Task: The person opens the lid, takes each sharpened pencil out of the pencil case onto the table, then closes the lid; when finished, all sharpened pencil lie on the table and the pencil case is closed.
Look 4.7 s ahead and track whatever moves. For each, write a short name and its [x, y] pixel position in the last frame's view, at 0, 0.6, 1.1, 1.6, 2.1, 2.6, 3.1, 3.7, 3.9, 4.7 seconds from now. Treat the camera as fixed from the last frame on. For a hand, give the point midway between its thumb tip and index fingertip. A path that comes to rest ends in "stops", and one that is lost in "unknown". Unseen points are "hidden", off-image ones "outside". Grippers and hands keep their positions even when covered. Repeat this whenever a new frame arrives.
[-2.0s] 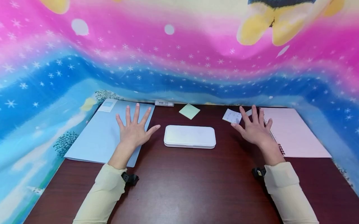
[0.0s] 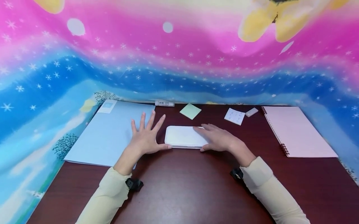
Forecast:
left hand: [166, 130] [170, 135] [170, 134] [169, 135] [166, 133] [168, 137] stops
right hand: [194, 138] [193, 141] [193, 140] [193, 137] [198, 116] [196, 117] [194, 114] [202, 127] [200, 134] [201, 134]

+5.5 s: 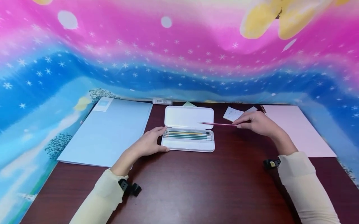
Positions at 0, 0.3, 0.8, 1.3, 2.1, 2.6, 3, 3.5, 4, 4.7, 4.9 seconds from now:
pink pencil: [221, 124] [233, 124] [241, 127] [241, 129] stops
teal blue pencil: hidden hidden hidden hidden hidden hidden [187, 135] [187, 135] [187, 132] [205, 128] [210, 127]
right hand: [232, 125] [243, 125] [251, 127] [251, 129] [246, 126] [220, 128] [203, 134] [195, 136] [195, 135] [214, 127] [221, 126]

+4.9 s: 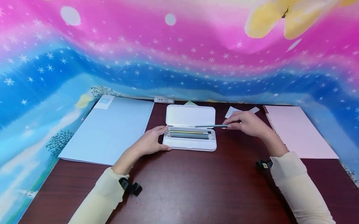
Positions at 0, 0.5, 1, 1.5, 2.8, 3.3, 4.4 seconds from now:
teal blue pencil: [212, 126] [225, 125] [234, 128] [241, 132] [243, 132] [239, 131] [239, 131]
right hand: [223, 126] [234, 125] [243, 128] [250, 131] [250, 132] [239, 129] [199, 139]

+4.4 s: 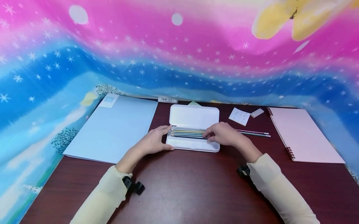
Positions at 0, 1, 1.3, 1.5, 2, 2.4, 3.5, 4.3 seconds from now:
yellow pencil: [192, 133] [210, 128] [221, 126] [229, 126] [243, 129] [247, 132] [248, 135] [245, 135]
right hand: [202, 140] [221, 129] [232, 128] [241, 128] [253, 131] [259, 134] [259, 136] [236, 127]

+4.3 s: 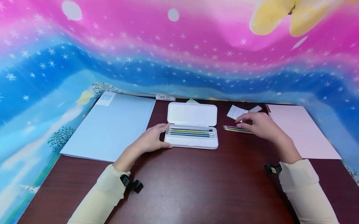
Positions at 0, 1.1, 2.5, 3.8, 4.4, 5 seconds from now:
dark green pencil: [190, 134] [189, 133] [210, 125] [242, 128] [248, 132] [247, 135]
right hand: [234, 124] [198, 135] [221, 124] [255, 128] [259, 132] [256, 134]

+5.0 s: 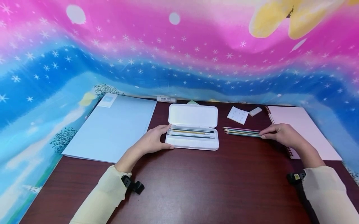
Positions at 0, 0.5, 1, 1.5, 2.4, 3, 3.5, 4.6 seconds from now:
dark green pencil: [247, 135] [247, 135] [255, 136] stops
light blue pencil: [191, 136] [191, 136] [191, 136] [191, 136] [191, 136] [200, 129] [219, 126] [246, 135]
right hand: [257, 136] [257, 136] [246, 131] [212, 131] [202, 138] [212, 131] [232, 129] [258, 136]

